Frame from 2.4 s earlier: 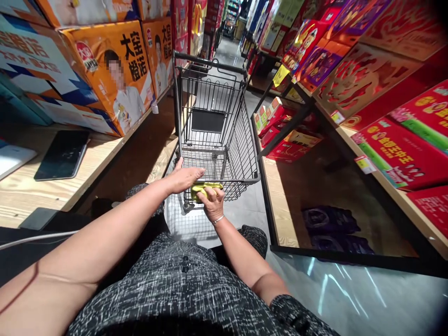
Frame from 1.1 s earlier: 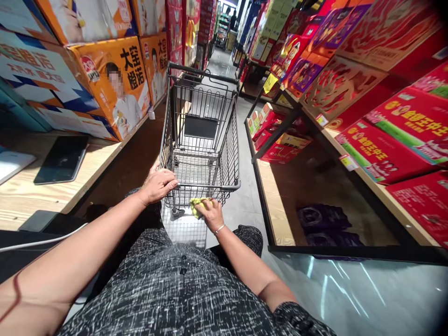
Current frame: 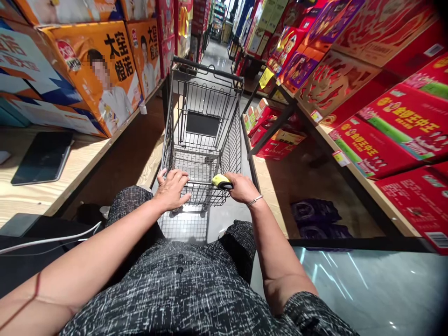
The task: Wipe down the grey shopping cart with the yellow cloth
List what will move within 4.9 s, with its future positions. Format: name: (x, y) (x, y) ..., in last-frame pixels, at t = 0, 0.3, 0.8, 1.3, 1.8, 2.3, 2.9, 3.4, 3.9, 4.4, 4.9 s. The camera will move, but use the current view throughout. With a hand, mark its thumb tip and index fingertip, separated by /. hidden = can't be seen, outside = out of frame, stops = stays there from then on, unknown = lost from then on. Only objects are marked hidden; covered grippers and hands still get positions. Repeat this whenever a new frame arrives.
grey wire shopping cart: (202, 142) (207, 145) (217, 146) (221, 142) (220, 144) (222, 150) (224, 152) (222, 153) (221, 154) (219, 151) (215, 151)
yellow cloth: (221, 181) (215, 180) (203, 209) (219, 186) (242, 158) (213, 187) (207, 197) (199, 203) (245, 165) (212, 188) (206, 159)
left hand: (191, 193)/(190, 184) (190, 183)/(188, 176) (187, 161)/(187, 167) (211, 179)/(217, 169) (212, 186)/(214, 185) (199, 176)/(198, 185) (186, 179)/(192, 179) (179, 176)/(190, 168) (187, 171)/(186, 149) (197, 178)/(186, 176) (187, 170)/(174, 173)
right hand: (232, 187)/(224, 182) (227, 188)/(219, 173) (205, 213)/(198, 210) (231, 194)/(219, 181) (250, 164)/(243, 154) (213, 195)/(215, 182) (212, 199)/(207, 195) (206, 212)/(202, 201) (244, 171)/(254, 159) (218, 196)/(214, 185) (217, 164)/(210, 156)

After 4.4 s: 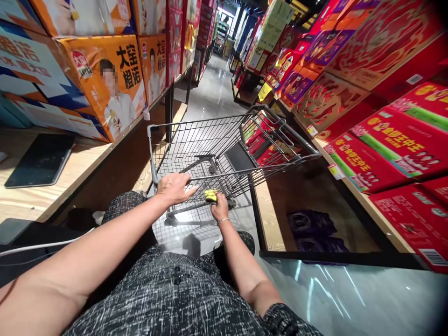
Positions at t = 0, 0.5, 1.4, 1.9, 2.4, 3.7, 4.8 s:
grey wire shopping cart: (221, 161) (217, 160) (217, 158) (217, 159) (218, 154) (215, 150) (215, 150)
yellow cloth: (211, 196) (207, 167) (227, 169) (217, 183) (211, 187) (228, 186) (312, 175)
left hand: (197, 186)/(187, 184) (188, 178)/(174, 180) (176, 156)/(174, 154) (173, 150)/(170, 148) (218, 168)/(218, 153) (227, 171)/(229, 158) (219, 164)/(224, 152)
right hand: (217, 205)/(213, 193) (218, 173)/(211, 165) (228, 181)/(225, 171) (222, 188)/(216, 183) (210, 193)/(206, 190) (234, 192)/(227, 186) (311, 189)/(310, 173)

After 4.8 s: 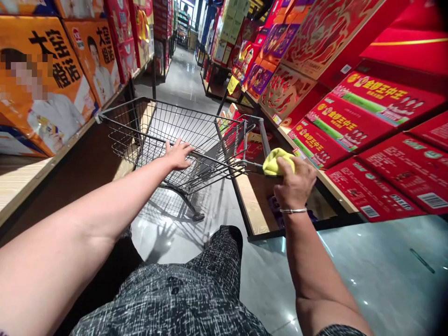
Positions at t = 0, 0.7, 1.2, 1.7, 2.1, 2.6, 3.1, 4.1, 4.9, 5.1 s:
grey wire shopping cart: (186, 149) (186, 145) (178, 146) (176, 148) (179, 149) (180, 145) (181, 148) (183, 147) (177, 148) (177, 146)
yellow cloth: (277, 162) (235, 169) (207, 151) (217, 153) (225, 154) (171, 197) (253, 170) (255, 159) (188, 172) (178, 200)
left hand: (192, 163)/(196, 150) (208, 166)/(208, 164) (189, 160)/(191, 176) (179, 161)/(184, 175) (175, 158)/(187, 156) (177, 158)/(186, 159) (173, 157)/(185, 147) (163, 175)/(168, 172) (168, 164)/(174, 155) (172, 174)/(185, 168)
right hand: (277, 175)/(275, 161) (245, 178)/(235, 167) (213, 149)/(210, 149) (247, 145)/(250, 141) (226, 161)/(228, 162) (193, 193)/(166, 198) (256, 169)/(248, 170) (265, 166)/(258, 161) (204, 191)/(196, 169) (190, 210)/(171, 199)

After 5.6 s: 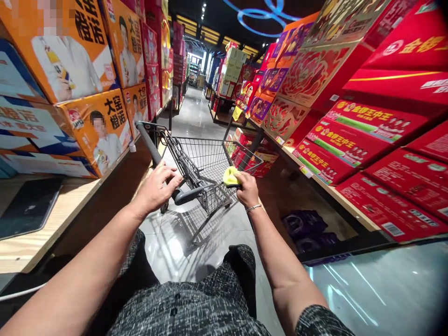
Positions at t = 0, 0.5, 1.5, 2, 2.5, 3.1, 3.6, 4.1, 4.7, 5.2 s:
grey wire shopping cart: (202, 168) (206, 170) (200, 173) (196, 176) (194, 182) (187, 174) (186, 172) (188, 173) (193, 175) (199, 182)
yellow cloth: (232, 176) (204, 180) (214, 178) (201, 181) (167, 131) (187, 182) (193, 161) (206, 140) (213, 143) (211, 183)
left hand: (182, 175)/(179, 182) (196, 193)/(195, 177) (179, 164)/(178, 160) (175, 155)/(170, 157) (169, 160)/(159, 141) (167, 158)/(161, 144) (168, 158)/(162, 144) (167, 157)/(162, 144) (180, 155)/(179, 141) (179, 164)/(178, 153)
right hand: (241, 188)/(233, 174) (214, 188)/(204, 177) (222, 186)/(218, 180) (209, 186)/(199, 183) (176, 142)/(168, 131) (192, 180)/(187, 182) (199, 164)/(194, 158) (210, 141)/(207, 134) (214, 143)/(213, 141) (210, 184)/(209, 183)

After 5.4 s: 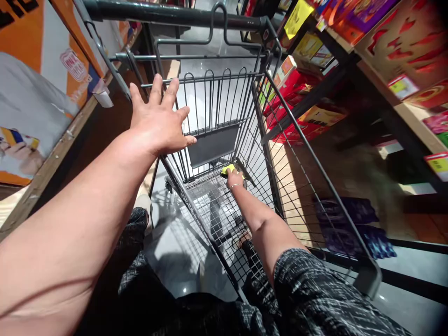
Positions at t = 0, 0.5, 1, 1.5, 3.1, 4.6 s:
grey wire shopping cart: (231, 177) (231, 186) (239, 182) (236, 180) (244, 192) (245, 181)
yellow cloth: (227, 170) (194, 187) (208, 194) (290, 122) hidden (234, 208)
left hand: (195, 142)/(190, 116) (202, 127)/(194, 107) (209, 125)/(196, 107) (199, 100)/(201, 86) (224, 140)/(223, 127) (227, 131)/(226, 131)
right hand: (231, 176)/(228, 171) (193, 198)/(190, 186) (212, 201)/(206, 191) (295, 126)/(289, 121) unknown

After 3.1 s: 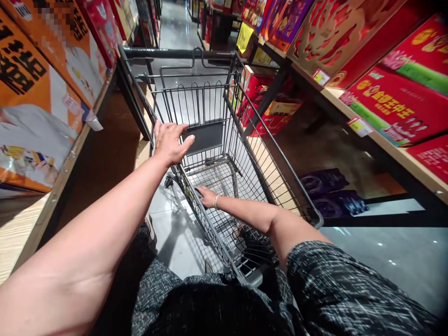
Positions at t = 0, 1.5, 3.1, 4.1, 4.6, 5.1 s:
grey wire shopping cart: (217, 173) (217, 165) (220, 166) (217, 167) (223, 163) (219, 162)
yellow cloth: hidden (222, 197) (236, 181) hidden (202, 181) (248, 180)
left hand: (192, 136)/(191, 128) (194, 130)/(195, 131) (200, 143)/(199, 145) (199, 142)/(199, 147) (200, 141)/(203, 136) (208, 152)/(206, 161)

